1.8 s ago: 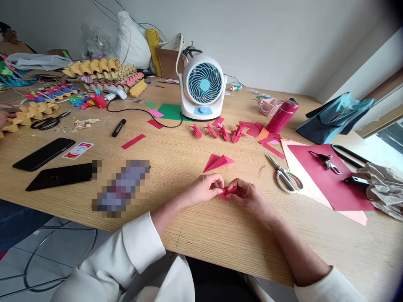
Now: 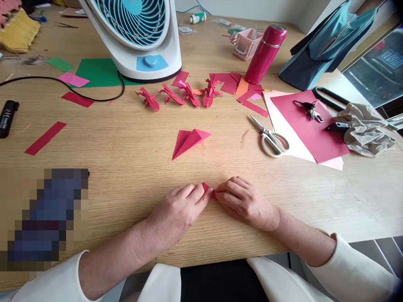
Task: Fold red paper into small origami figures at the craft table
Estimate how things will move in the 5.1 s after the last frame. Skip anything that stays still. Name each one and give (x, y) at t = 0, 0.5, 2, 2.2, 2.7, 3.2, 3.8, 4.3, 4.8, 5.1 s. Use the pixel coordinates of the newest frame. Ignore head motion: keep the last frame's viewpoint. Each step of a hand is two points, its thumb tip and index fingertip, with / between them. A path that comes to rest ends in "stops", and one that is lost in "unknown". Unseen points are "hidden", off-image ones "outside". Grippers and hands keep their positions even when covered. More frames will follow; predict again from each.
small red origami paper: (209, 190) (207, 190) (211, 192) (211, 191) (212, 190) (209, 193) (208, 195) (211, 184) (199, 161) (203, 168)
left hand: (195, 204)/(211, 192) (191, 207)/(208, 193) (204, 188)/(203, 194) (203, 188)/(202, 193) (205, 187)/(203, 192) (202, 189)/(205, 191) (205, 192)/(207, 190) (207, 184)/(208, 184) (201, 155)/(197, 155) (208, 161)/(202, 160)
right hand: (221, 200)/(216, 201) (216, 201)/(210, 201) (219, 189)/(219, 194) (218, 189)/(219, 194) (222, 202)/(211, 198) (221, 199)/(215, 199) (222, 201)/(214, 203) (231, 184)/(223, 184) (201, 162)/(202, 163) (202, 165)/(206, 169)

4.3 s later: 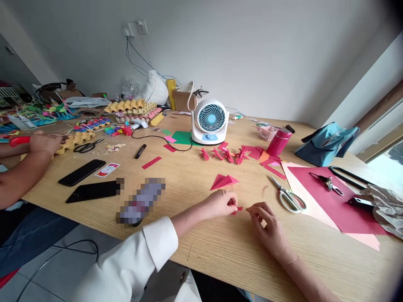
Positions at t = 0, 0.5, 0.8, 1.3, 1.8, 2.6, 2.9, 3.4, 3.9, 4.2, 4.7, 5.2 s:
small red origami paper: (237, 210) (232, 191) (234, 196) (234, 200) (235, 199) (235, 199) (237, 196) (213, 173) (216, 180) (224, 189) (229, 198) (229, 198)
folded red paper triangle: (224, 181) (224, 181) (224, 181) (224, 181) (224, 181) (224, 181) (224, 181) (223, 179) (247, 174) (251, 173) stops
left hand: (235, 209)/(235, 209) (235, 187)/(231, 187) (238, 191)/(234, 191) (237, 195)/(235, 195) (236, 193)/(232, 196) (239, 194)/(233, 195) (239, 195)/(234, 195) (212, 169)/(209, 171) (217, 174)/(214, 175) (228, 186)/(223, 188) (233, 194)/(229, 195) (232, 193)/(228, 196)
right hand: (252, 213)/(246, 212) (234, 191)/(233, 194) (234, 193)/(235, 199) (233, 197)/(235, 202) (232, 198)/(235, 204) (233, 196)/(236, 204) (234, 196)/(237, 204) (230, 187)/(228, 180) (240, 182)/(240, 171) (236, 188)/(229, 189) (228, 196)/(231, 201) (227, 196)/(229, 200)

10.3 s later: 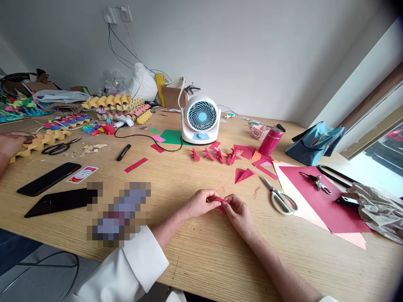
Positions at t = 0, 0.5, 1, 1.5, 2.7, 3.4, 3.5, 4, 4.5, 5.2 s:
left hand: (221, 206)/(218, 208) (220, 206)/(217, 208) (220, 207)/(217, 209) (218, 206)/(216, 209) (222, 204)/(220, 207) (225, 210)/(220, 211) (225, 210)/(219, 211) (226, 203)/(223, 203) (224, 202)/(221, 203) (222, 196)/(226, 198)
right hand: (221, 203)/(222, 207) (220, 204)/(222, 207) (221, 203)/(222, 207) (221, 203)/(221, 207) (229, 210)/(229, 210) (226, 207)/(230, 208) (226, 207)/(229, 207) (226, 207)/(228, 202) (223, 207)/(226, 213) (228, 203)/(227, 212)

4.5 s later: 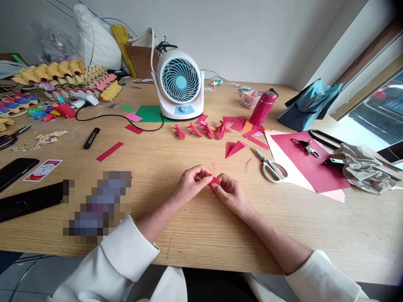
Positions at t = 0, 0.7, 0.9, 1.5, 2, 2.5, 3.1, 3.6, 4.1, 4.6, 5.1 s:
small red origami paper: (214, 181) (217, 182) (216, 183) (215, 186) (211, 179) (203, 178) (198, 168) (198, 169) stops
white-handled scissors: (270, 166) (270, 166) (270, 166) (270, 166) (270, 166) (267, 164) (232, 178) (223, 193) stops
left hand: (213, 178)/(210, 179) (210, 173)/(215, 174) (214, 178)/(215, 176) (213, 180)/(211, 175) (213, 178)/(208, 180) (208, 173)/(204, 174) (205, 170)/(202, 172) stops
right hand: (212, 184)/(216, 189) (217, 179)/(217, 188) (216, 181)/(216, 189) (215, 184)/(212, 186) (215, 182)/(216, 180) (268, 169)/(275, 169) (228, 183)/(229, 184) (217, 200)/(221, 205) (216, 200)/(223, 205) stops

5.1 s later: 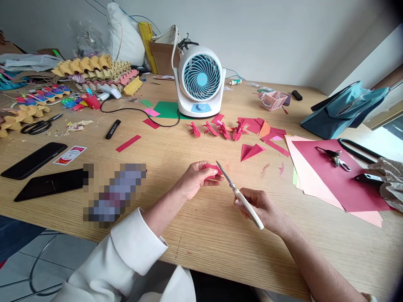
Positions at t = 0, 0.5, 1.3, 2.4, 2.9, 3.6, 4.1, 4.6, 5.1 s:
small red origami paper: (213, 171) (214, 169) (230, 183) (231, 188) stops
white-handled scissors: (240, 196) (287, 171) (297, 179) stops
left hand: (220, 172)/(216, 173) (221, 169)/(218, 168) (231, 180)/(228, 179) (228, 182)/(226, 181) (230, 182)/(231, 185) (230, 184)/(230, 185) (228, 181)/(233, 180) (231, 187)/(230, 189) (233, 188)/(227, 190)
right hand: (233, 201)/(240, 209) (284, 176)/(290, 180) (231, 184)/(228, 189) (233, 184)/(227, 192) (232, 185)/(229, 191) (232, 185)/(229, 191) (234, 184)/(230, 188) (233, 186)/(228, 191) (231, 186)/(227, 190)

